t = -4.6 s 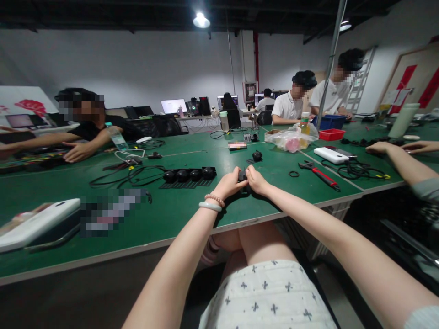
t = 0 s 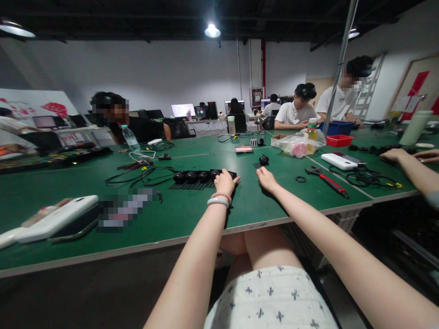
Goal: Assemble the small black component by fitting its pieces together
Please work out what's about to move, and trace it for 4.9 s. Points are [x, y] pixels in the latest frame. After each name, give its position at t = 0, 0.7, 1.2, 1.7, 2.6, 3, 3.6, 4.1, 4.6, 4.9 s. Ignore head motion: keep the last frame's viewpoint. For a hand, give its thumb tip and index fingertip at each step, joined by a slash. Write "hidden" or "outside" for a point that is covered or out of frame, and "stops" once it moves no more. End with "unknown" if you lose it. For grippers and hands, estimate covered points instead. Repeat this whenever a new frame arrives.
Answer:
small round black component: [264, 161] [261, 161] [264, 163] [252, 170] [252, 180] stops
thin black ring: [301, 179] [301, 179] [301, 179] [301, 179] hidden hidden [258, 180] stops
left hand: [239, 177]/[227, 174] [241, 175]/[228, 165] [241, 174]/[233, 164] [252, 178]/[249, 167] [259, 189]/[255, 176] [258, 191]/[255, 176] [257, 187]/[249, 173] [258, 189]/[251, 174] stops
right hand: [257, 171]/[258, 175] [256, 166]/[261, 157] [263, 165]/[264, 158] [254, 176]/[255, 168] [293, 177]/[292, 165] [291, 178]/[291, 177] [260, 178]/[258, 171] [258, 185]/[255, 176] stops

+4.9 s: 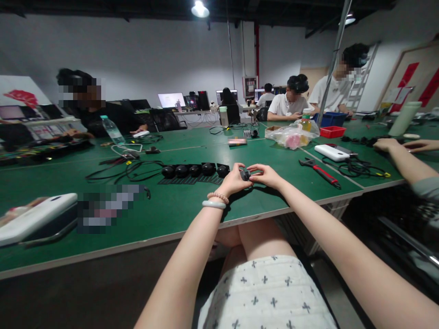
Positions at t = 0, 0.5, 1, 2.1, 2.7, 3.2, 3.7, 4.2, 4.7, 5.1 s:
right hand: [251, 180]/[248, 170] [252, 180]/[247, 170] [251, 179]/[246, 170] [252, 179]/[248, 172] [252, 180]/[248, 171] [250, 171]/[251, 175] [251, 168]/[253, 176] [253, 166]/[257, 180] [253, 175]/[249, 169] [252, 178]/[247, 170]

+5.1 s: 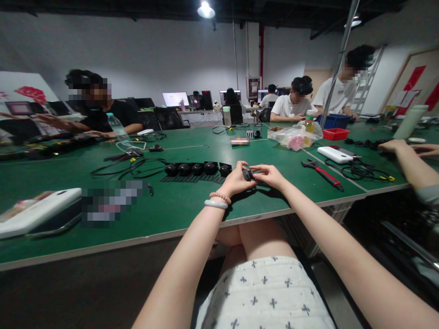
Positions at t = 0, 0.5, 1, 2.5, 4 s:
right hand: [254, 177]/[249, 169] [254, 175]/[250, 171] [253, 175]/[254, 181] [253, 179]/[253, 181] [252, 178]/[249, 169]

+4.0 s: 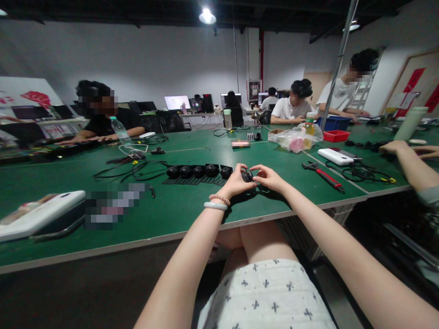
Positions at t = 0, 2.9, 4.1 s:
small round black component: [247, 175] [249, 178] [255, 179]
right hand: [253, 180]/[250, 171] [254, 182]/[251, 175] [257, 169]/[259, 181]

